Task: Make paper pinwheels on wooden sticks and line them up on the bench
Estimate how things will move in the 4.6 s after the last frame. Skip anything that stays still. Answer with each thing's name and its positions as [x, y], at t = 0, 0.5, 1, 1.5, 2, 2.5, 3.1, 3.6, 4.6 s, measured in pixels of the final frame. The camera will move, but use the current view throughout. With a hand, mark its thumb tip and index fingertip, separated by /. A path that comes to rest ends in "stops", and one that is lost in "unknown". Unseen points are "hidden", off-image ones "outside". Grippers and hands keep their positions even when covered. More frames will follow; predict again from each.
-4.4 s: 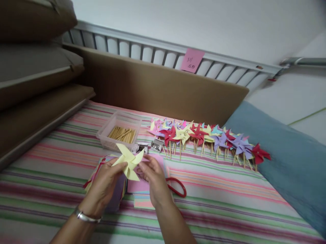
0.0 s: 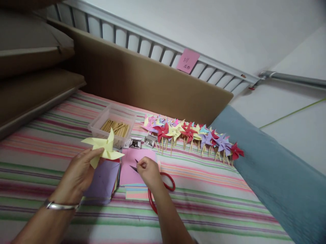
yellow paper pinwheel: [106, 149] [112, 152] [126, 155] [132, 157] [132, 159] [131, 159] [132, 159] [132, 160] [133, 161]
left hand: [107, 149]/[105, 146] [114, 152]/[112, 150] [129, 155]/[126, 155] [134, 159]/[130, 162] [135, 160]/[131, 163] [133, 160]/[131, 160] [134, 160]/[131, 162] [134, 161]/[134, 161] [135, 165]/[132, 165]
right hand: [138, 166]/[137, 168] [136, 162]/[134, 163] [137, 161]/[135, 163] [134, 164]/[130, 164] [134, 164]/[131, 163] [135, 163]/[131, 164] [136, 163]/[133, 165] [136, 164]/[135, 164] [135, 165]/[137, 166]

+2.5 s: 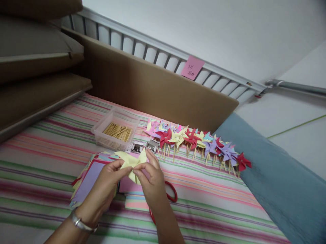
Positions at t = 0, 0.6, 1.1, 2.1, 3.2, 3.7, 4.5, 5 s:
yellow paper pinwheel: [132, 165] [134, 165] [133, 166] [135, 168] [133, 170] [128, 165] [115, 174] [103, 170]
small metal pin: hidden hidden hidden [135, 173] [133, 173] [128, 167] hidden hidden
left hand: [135, 167]/[133, 166] [136, 166]/[133, 168] [136, 168]/[135, 168] [137, 172]/[134, 172] [137, 172]/[137, 169] [130, 166]/[133, 162] [115, 170]/[115, 167] [100, 169]/[102, 166]
right hand: [136, 170]/[133, 170] [138, 170]/[135, 172] [138, 171]/[137, 171] [137, 172]/[138, 173] [136, 173]/[136, 164] [133, 172]/[136, 158] [120, 131]/[116, 132] [108, 135]/[109, 132]

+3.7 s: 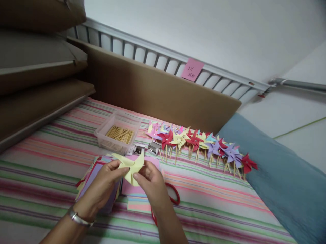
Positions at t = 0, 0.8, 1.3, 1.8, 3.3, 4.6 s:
yellow paper pinwheel: [130, 167] [117, 175] [105, 171] [116, 173] [129, 180] [132, 180]
wooden stick: hidden hidden hidden [127, 136] [143, 172] [141, 171]
left hand: [132, 168]/[135, 163] [117, 171]/[117, 168] [103, 170]/[105, 167] [113, 172]/[115, 171] [133, 175]/[137, 176] [135, 176]/[137, 177]
right hand: [135, 173]/[137, 160] [122, 133]/[118, 134] [110, 138]/[112, 135] [128, 138]/[128, 141] [141, 173]/[142, 175] [140, 172]/[141, 173]

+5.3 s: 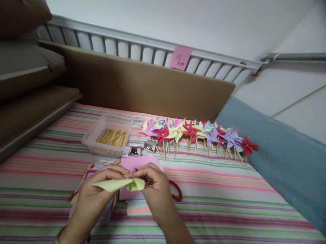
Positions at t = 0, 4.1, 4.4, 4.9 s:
yellow paper pinwheel: [122, 184] [178, 133] stops
left hand: [125, 181]/[124, 181] [77, 164]/[78, 157] [76, 168]/[76, 162] [98, 186]/[107, 172]
right hand: [132, 176]/[131, 177] [170, 162]/[168, 159] [137, 181]/[134, 173] [128, 184]/[125, 176]

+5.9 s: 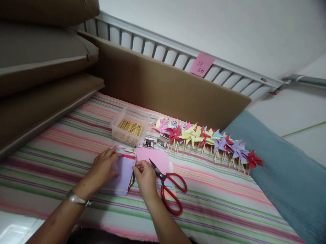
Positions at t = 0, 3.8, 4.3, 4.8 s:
purple paper square: [122, 174] [160, 154] [161, 153] [151, 155]
right hand: [135, 167]/[135, 167] [159, 155]/[162, 158] [159, 156]/[163, 158] [156, 157]/[158, 163]

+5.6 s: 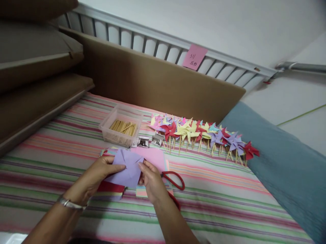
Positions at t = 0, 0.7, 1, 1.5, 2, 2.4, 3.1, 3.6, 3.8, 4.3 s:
purple paper square: [126, 168] [129, 172] [122, 166] [123, 166] [124, 166] [125, 165] [133, 166] stops
left hand: [128, 166]/[129, 165] [133, 168]/[131, 167] [125, 163]/[125, 161] [125, 165]/[126, 163] [127, 164]/[127, 160] [127, 163]/[127, 162] [134, 162]/[135, 168] [136, 164]/[135, 162] stops
right hand: [139, 163]/[136, 163] [137, 164]/[136, 163] [144, 159]/[140, 165] [132, 169]/[133, 174] [134, 169]/[136, 175] [136, 167]/[138, 173] [142, 163]/[140, 164] [143, 162]/[141, 163] [145, 161]/[144, 163] [148, 159]/[147, 162]

